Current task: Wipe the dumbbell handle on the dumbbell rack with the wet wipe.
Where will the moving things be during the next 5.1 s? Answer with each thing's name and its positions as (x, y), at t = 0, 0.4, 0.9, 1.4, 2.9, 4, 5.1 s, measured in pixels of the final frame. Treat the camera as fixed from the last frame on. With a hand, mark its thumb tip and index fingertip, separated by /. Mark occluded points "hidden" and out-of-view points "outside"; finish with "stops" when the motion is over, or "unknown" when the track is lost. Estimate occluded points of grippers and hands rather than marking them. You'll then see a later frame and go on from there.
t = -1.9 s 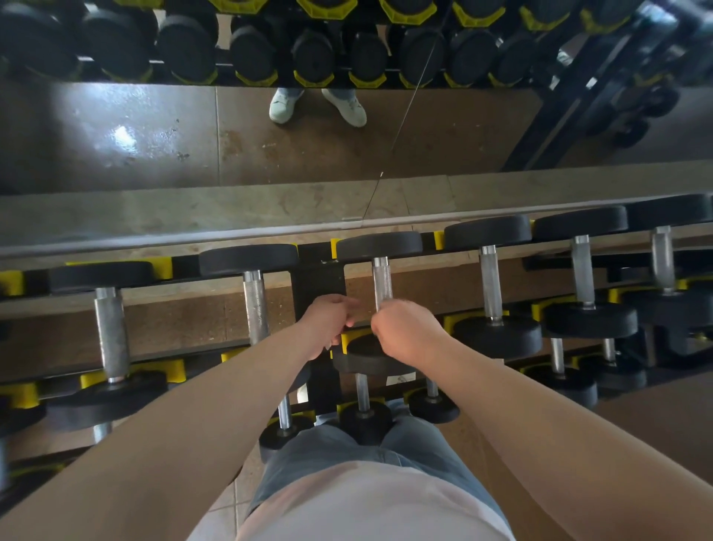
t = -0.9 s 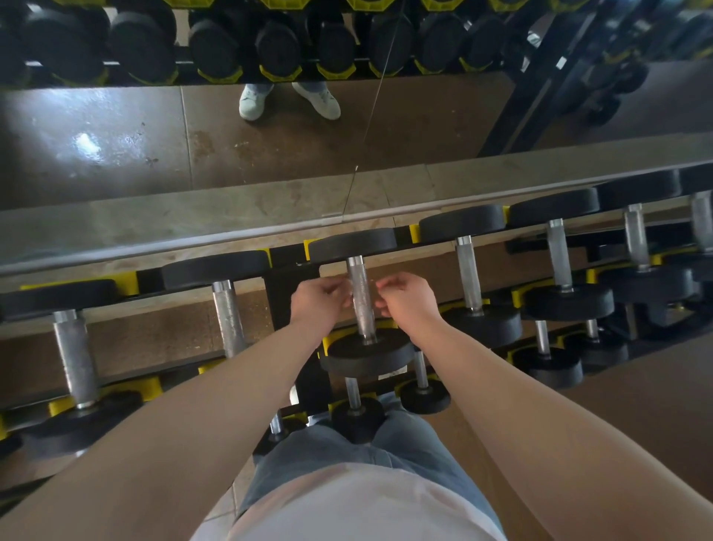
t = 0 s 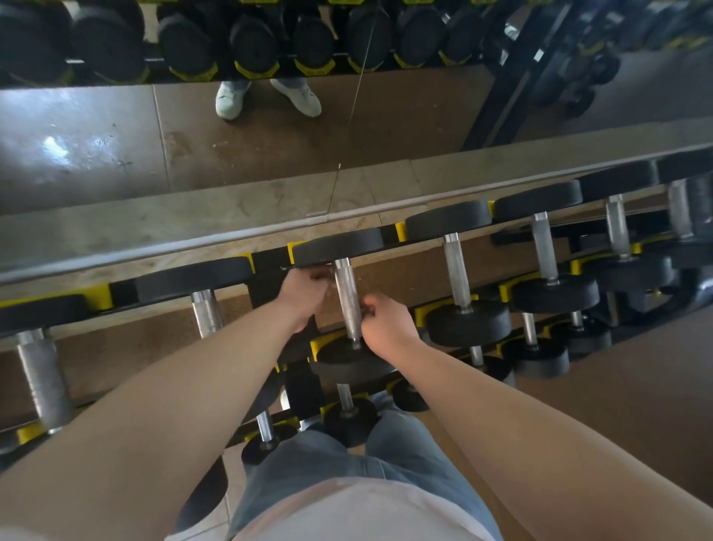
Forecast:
small white wet wipe: hidden hidden (330, 272) (340, 288) (356, 298) (431, 301) (473, 270)
left hand: (321, 281)/(337, 274) (329, 296)/(346, 294) (322, 281)/(336, 279) (337, 279)/(334, 282) (353, 301)/(357, 299) (433, 292)/(429, 288) (463, 284)/(455, 276)
right hand: (367, 311)/(359, 298) (368, 314)/(359, 303) (367, 313)/(358, 306) (367, 312)/(357, 309) (369, 312)/(358, 308) (435, 294)/(424, 289) (475, 269)/(468, 268)

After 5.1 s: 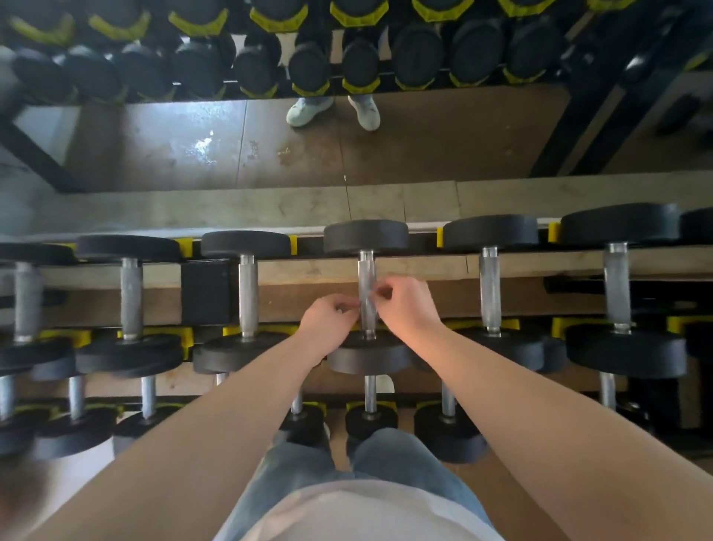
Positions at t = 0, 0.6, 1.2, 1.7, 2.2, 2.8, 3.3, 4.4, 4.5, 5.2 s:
small white wet wipe: (372, 293) (373, 320) (379, 321) (380, 320) hidden hidden hidden (363, 328) (359, 300) (357, 284)
left hand: (357, 306)/(359, 297) (359, 307)/(360, 297) (357, 306)/(358, 297) (358, 303)/(356, 291) (354, 307)/(353, 289) (354, 307)/(361, 295) (346, 311)/(352, 293) (340, 312)/(354, 299) (339, 314)/(353, 301) (349, 305)/(353, 295)
right hand: (372, 293)/(369, 290) (369, 323)/(371, 321) (376, 325)/(374, 318) (376, 320)/(372, 316) (381, 315)/(371, 310) (379, 313)/(371, 311) (378, 311)/(369, 308) (367, 327)/(361, 324) (361, 303)/(356, 298) (361, 284)/(361, 278)

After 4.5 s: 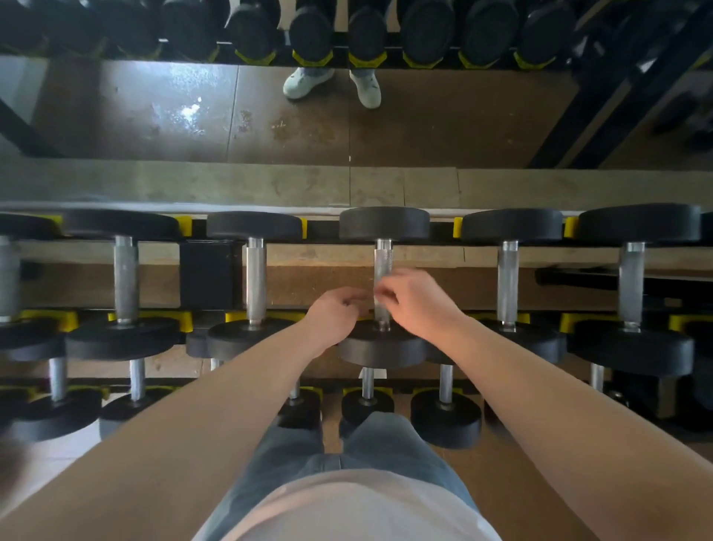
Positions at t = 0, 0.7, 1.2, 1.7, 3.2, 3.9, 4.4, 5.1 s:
small white wet wipe: (377, 290) (376, 274) (389, 295) (391, 262) (383, 296) (371, 278) (360, 305) hidden
left hand: (355, 304)/(368, 291) (365, 295)/(369, 284) (366, 295)/(372, 288) (364, 287)/(373, 282) (386, 301)/(382, 303) (373, 281)/(373, 282) (367, 308)/(370, 312) (369, 281)/(379, 277)
right hand: (380, 293)/(374, 289) (380, 274)/(380, 267) (393, 285)/(392, 285) (393, 262)/(392, 259) (403, 284)/(391, 280) (399, 283)/(392, 281) (400, 292)/(391, 288) (412, 294)/(403, 288)

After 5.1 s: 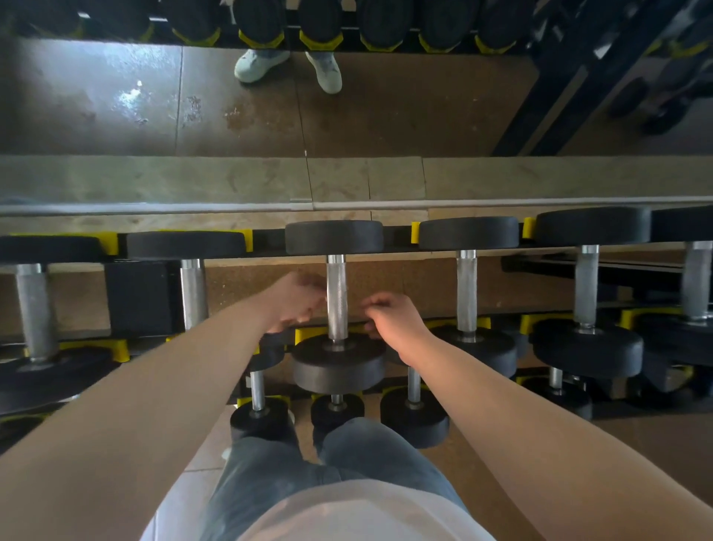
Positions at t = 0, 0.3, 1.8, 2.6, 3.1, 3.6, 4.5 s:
small white wet wipe: hidden hidden (332, 313) (347, 311) (341, 327) (377, 331) (483, 281)
left hand: (322, 296)/(333, 292) (322, 286)/(337, 283) (339, 314)/(325, 327) (349, 315)/(346, 317) (333, 321)/(342, 319) (375, 325)/(375, 326) (485, 274)/(471, 273)
right hand: (368, 308)/(359, 302) (366, 311)/(357, 305) (359, 316)/(349, 313) (355, 313)/(344, 304) (345, 327)/(338, 311) (384, 329)/(386, 317) (489, 279)/(489, 276)

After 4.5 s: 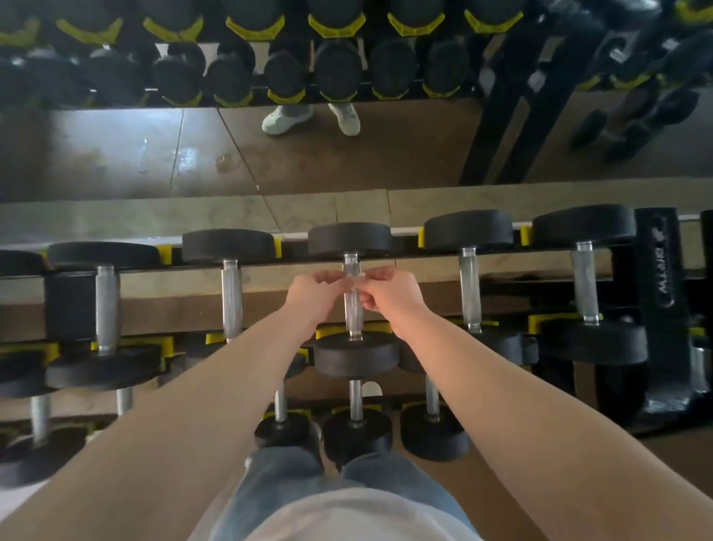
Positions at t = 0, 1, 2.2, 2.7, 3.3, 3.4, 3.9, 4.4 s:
small white wet wipe: (353, 281) (353, 291) (356, 280) (343, 302) (365, 319) (365, 307) hidden hidden
left hand: (352, 274)/(345, 275) (353, 283)/(349, 288) (338, 299)/(343, 305) (339, 300)/(343, 308) (341, 298)/(344, 308) (341, 298)/(343, 308) (339, 300)/(343, 309) (339, 297)/(343, 302)
right hand: (356, 279)/(359, 276) (355, 292)/(359, 287) (356, 283)/(358, 280) (346, 298)/(356, 302) (366, 324)/(366, 329) (366, 309)/(361, 311) (366, 313)/(360, 311) (366, 316)/(361, 314)

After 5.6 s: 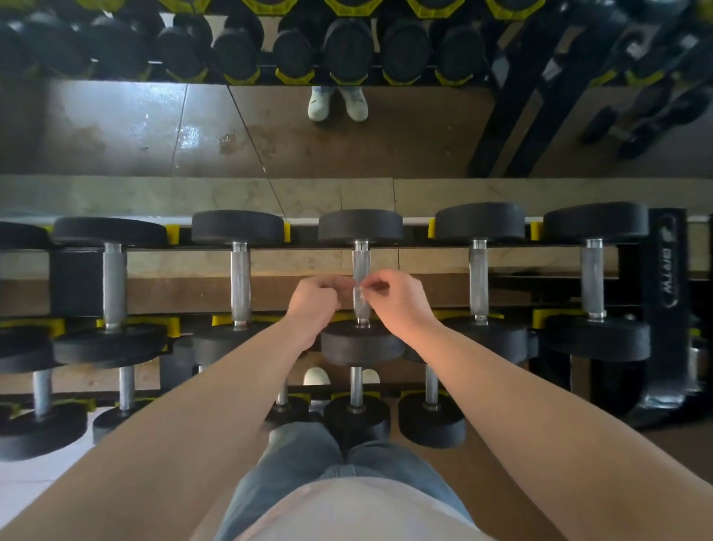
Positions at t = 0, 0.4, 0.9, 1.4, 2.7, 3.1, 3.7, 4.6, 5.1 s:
small white wet wipe: (359, 287) (354, 286) (358, 271) (362, 258) (360, 305) (354, 250) (349, 261) (350, 283) (356, 310)
left hand: (335, 292)/(353, 279) (353, 279)/(353, 273) (365, 274)/(358, 280) (366, 254)/(357, 258) (359, 300)/(355, 304) (354, 245)/(349, 247) (348, 262)/(351, 270) (348, 280)/(352, 283) (356, 308)/(355, 304)
right hand: (366, 288)/(362, 281) (357, 286)/(355, 270) (386, 296)/(377, 285) (379, 296)/(371, 290) (372, 301)/(363, 297) stops

